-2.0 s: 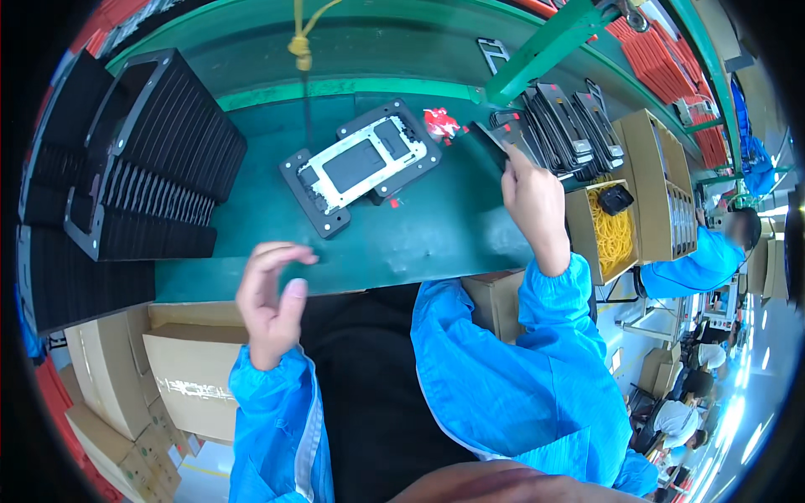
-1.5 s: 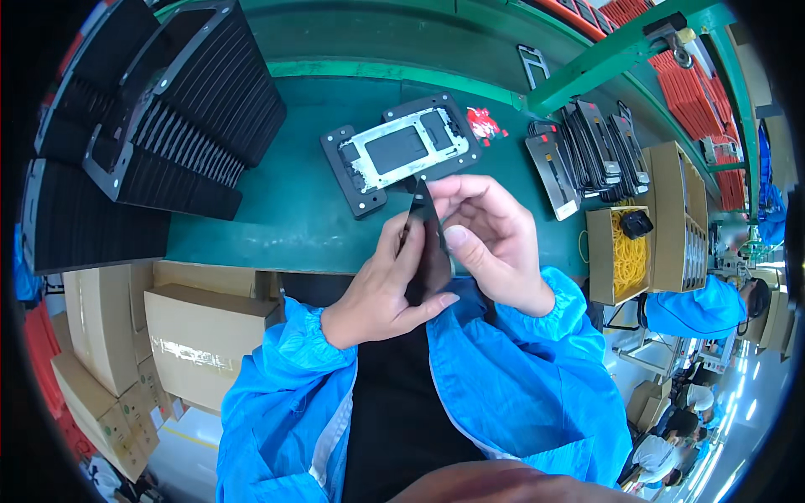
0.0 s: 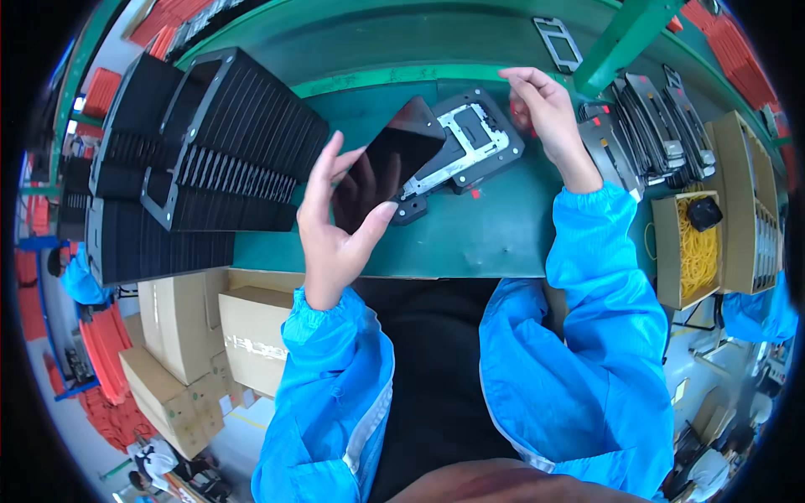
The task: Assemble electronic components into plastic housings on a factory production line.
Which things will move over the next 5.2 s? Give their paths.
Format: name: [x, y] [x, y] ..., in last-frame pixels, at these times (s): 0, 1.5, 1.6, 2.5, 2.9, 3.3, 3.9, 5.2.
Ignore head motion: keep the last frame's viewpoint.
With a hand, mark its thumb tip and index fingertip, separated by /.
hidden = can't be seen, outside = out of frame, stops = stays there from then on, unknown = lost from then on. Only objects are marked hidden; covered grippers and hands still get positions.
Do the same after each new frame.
black glass phone screen: [384, 170] [447, 143] [447, 144] [436, 154] [437, 153] [439, 153] [439, 151] [230, 194]
black plastic fixture tray: [453, 153] [453, 153] [453, 153] [435, 160] [443, 156] [442, 153] [441, 155] [238, 201]
thin pry tool on a yellow cord: [374, 88] [374, 88] [374, 88] [374, 88] [374, 88] [374, 88] [478, 182] [479, 190]
left hand: [391, 205]/[350, 140] [448, 177]/[417, 115] [448, 177]/[416, 115] [397, 202]/[374, 149] [406, 202]/[392, 152] [421, 213]/[409, 158] [426, 213]/[411, 155] [286, 258]/[218, 201]
right hand: [504, 83]/[490, 78] [483, 130]/[469, 81] [483, 130]/[469, 81] [492, 141]/[473, 113] [495, 137]/[477, 109] [466, 66]/[457, 37] [507, 157]/[486, 203] [521, 196]/[513, 227]

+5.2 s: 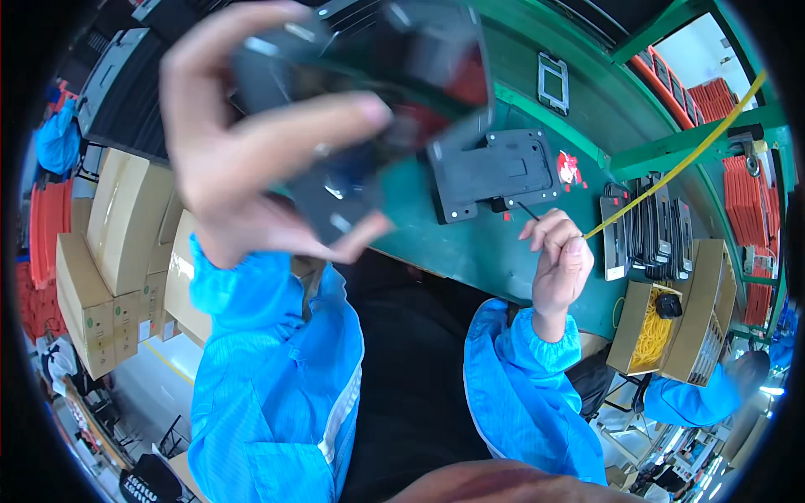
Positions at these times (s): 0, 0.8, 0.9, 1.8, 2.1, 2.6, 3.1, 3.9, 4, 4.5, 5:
black glass phone screen: [377, 101] [241, 35] [241, 35] [241, 35] [241, 35] [241, 35] hidden hidden hidden hidden hidden
black glass phone screen: [614, 234] [614, 234] [614, 234] [614, 234] [614, 234] [614, 234] [615, 218] [508, 281] [506, 277] [510, 276] [469, 218]
white phone mid-frame: [553, 83] [553, 83] [553, 83] [565, 71] [499, 172] [492, 174] [487, 167] stops
black plastic fixture tray: [365, 113] [233, 47] stops
thin pry tool on a yellow cord: [538, 219] [622, 139] stops
left hand: [389, 203]/[370, 98] [456, 212]/[460, 136] [456, 222]/[460, 144] [455, 218]/[444, 113] [457, 220]/[442, 115] [446, 218]/[460, 168] [435, 194]/[435, 134] [487, 322]/[520, 275] [487, 322]/[519, 274] [481, 317]/[510, 250] [433, 227]/[482, 205]
right hand: [575, 239]/[546, 259] [573, 153]/[555, 166] [553, 134]/[543, 143] [579, 71]/[583, 77] [518, 166]/[527, 166] [513, 173]/[519, 169] [614, 250]/[624, 237] [539, 293]/[529, 263] [538, 286]/[527, 260] [562, 272]/[554, 268] [553, 197]/[555, 182]

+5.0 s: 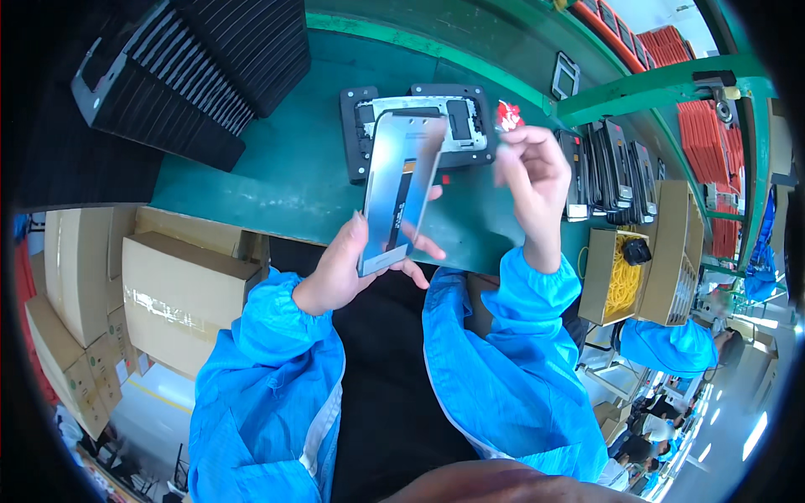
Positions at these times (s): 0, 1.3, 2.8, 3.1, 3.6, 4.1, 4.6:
black glass phone screen: [400, 191] [460, 113] [433, 128] [425, 128] [417, 128] [420, 125] [413, 116]
black plastic fixture tray: [418, 130] [418, 130] [397, 133] [395, 134] [405, 133] [418, 128] [413, 120]
thin pry tool on a yellow cord: hidden [459, 22] hidden hidden hidden hidden [397, 176]
left hand: [357, 210]/[415, 172] [435, 142]/[435, 62] [366, 153]/[371, 83] [364, 157]/[361, 100] [360, 153]/[360, 100] [373, 185]/[379, 113] [362, 169]/[366, 103]
right hand: [496, 153]/[497, 136] [488, 102]/[476, 83] [467, 133]/[472, 85] [469, 144]/[466, 96] [475, 142]/[470, 100] [663, 97]/[558, 77] [429, 180]/[426, 212]

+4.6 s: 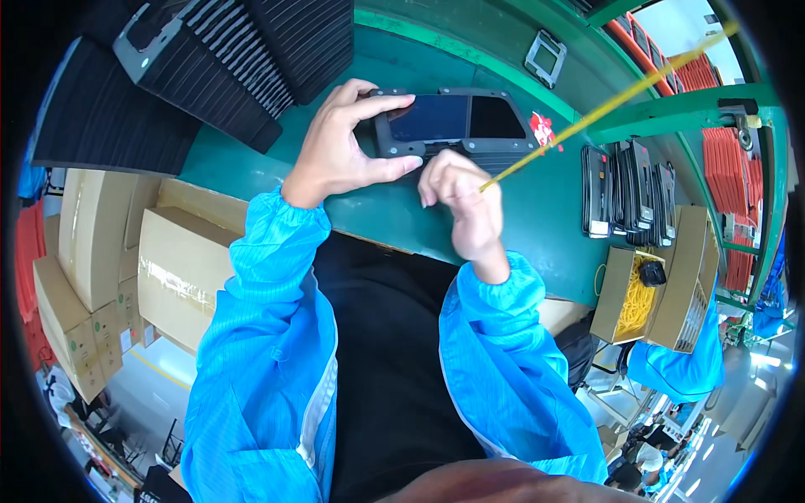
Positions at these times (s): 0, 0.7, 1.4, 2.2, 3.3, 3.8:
black glass phone screen: [453, 119] [447, 126] outside outside stops
white phone mid-frame: [545, 58] [545, 58] [545, 58] [545, 58] [445, 142] [447, 140]
black plastic fixture tray: [450, 123] [442, 131] outside outside stops
black plastic fixture tray: hidden [475, 157] [475, 157] [450, 148] [444, 149] [437, 145]
thin pry tool on a yellow cord: [440, 170] [436, 204] [444, 196] [566, 12] [566, 12] hidden
left hand: [399, 164]/[410, 101] [407, 192]/[435, 118] [175, 24]/outside [411, 198]/[423, 113] [409, 198]/[414, 118] [407, 196]/[419, 128]
right hand: [467, 179]/[458, 211] [444, 203]/[441, 232] [435, 204]/[435, 230] [530, 66]/[531, 63] [473, 144]/[482, 139] [503, 153]/[508, 136]

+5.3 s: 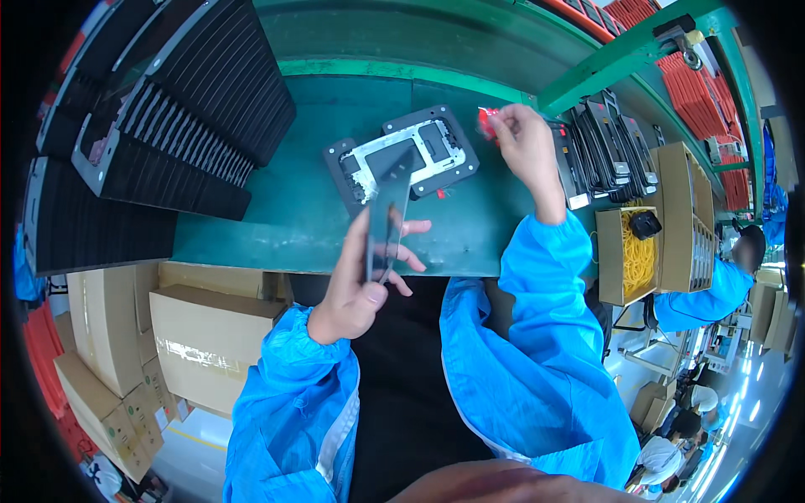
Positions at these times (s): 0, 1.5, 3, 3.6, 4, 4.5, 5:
black glass phone screen: [387, 214] [406, 145] [403, 154] [404, 164] [383, 131] [397, 147] [376, 148]
black plastic fixture tray: [402, 160] [402, 160] [394, 162] [406, 165] [383, 137] [400, 151] [374, 157]
thin pry tool on a yellow cord: outside outside outside outside [441, 133] [412, 203] [407, 209]
left hand: [386, 283]/[401, 206] [415, 175]/[398, 108] [362, 192]/[351, 149] [374, 214]/[363, 160] [358, 179]/[350, 130] [380, 205]/[357, 146] [361, 220]/[364, 140]
right hand: [490, 128]/[493, 132] [449, 126]/[439, 111] [450, 144]/[442, 110] [523, 17]/[450, 24] [467, 92]/[448, 159] [427, 212]/[423, 234] [412, 237]/[415, 252]

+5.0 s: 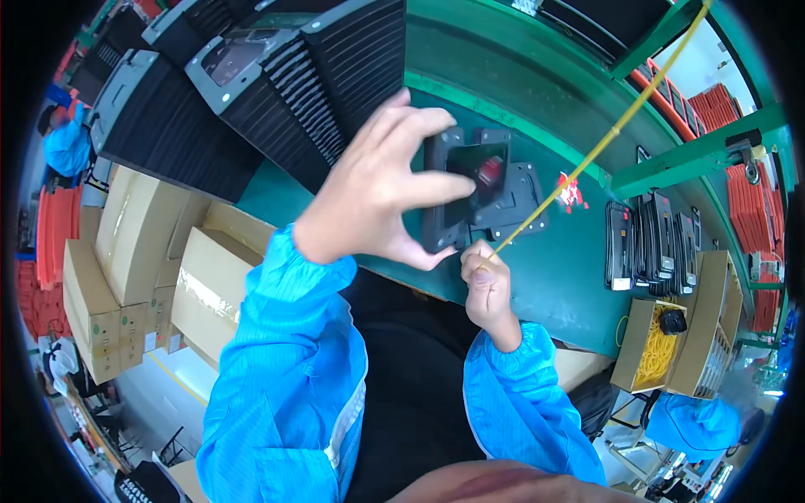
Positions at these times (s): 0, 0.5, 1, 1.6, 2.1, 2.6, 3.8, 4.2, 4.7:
black glass phone screen: [475, 180] [279, 11] [274, 14] [274, 14] [274, 14] [274, 14] hidden hidden hidden
white phone mid-frame: [643, 156] [643, 156] [643, 156] [643, 156] [599, 150] [578, 123] [488, 195] [490, 193] [507, 196]
black plastic fixture tray: [468, 186] [282, 15] stops
black plastic fixture tray: [509, 201] [509, 201] [509, 201] [493, 204] [493, 204] [493, 204] [482, 201] stops
thin pry tool on a yellow cord: [473, 243] [472, 238] [497, 243] [472, 104] [454, 42] [454, 42] hidden hidden hidden
left hand: [443, 237]/[474, 169] [244, 72]/[223, 33] [441, 235]/[458, 167] [448, 251]/[464, 178] unknown
right hand: [478, 268]/[471, 283] [486, 265]/[474, 282] [532, 247]/[501, 267] [556, 122]/[554, 118] [596, 117]/[613, 117] [594, 128]/[599, 130] [508, 197]/[516, 202] [507, 199]/[517, 204] [535, 209]/[540, 198]

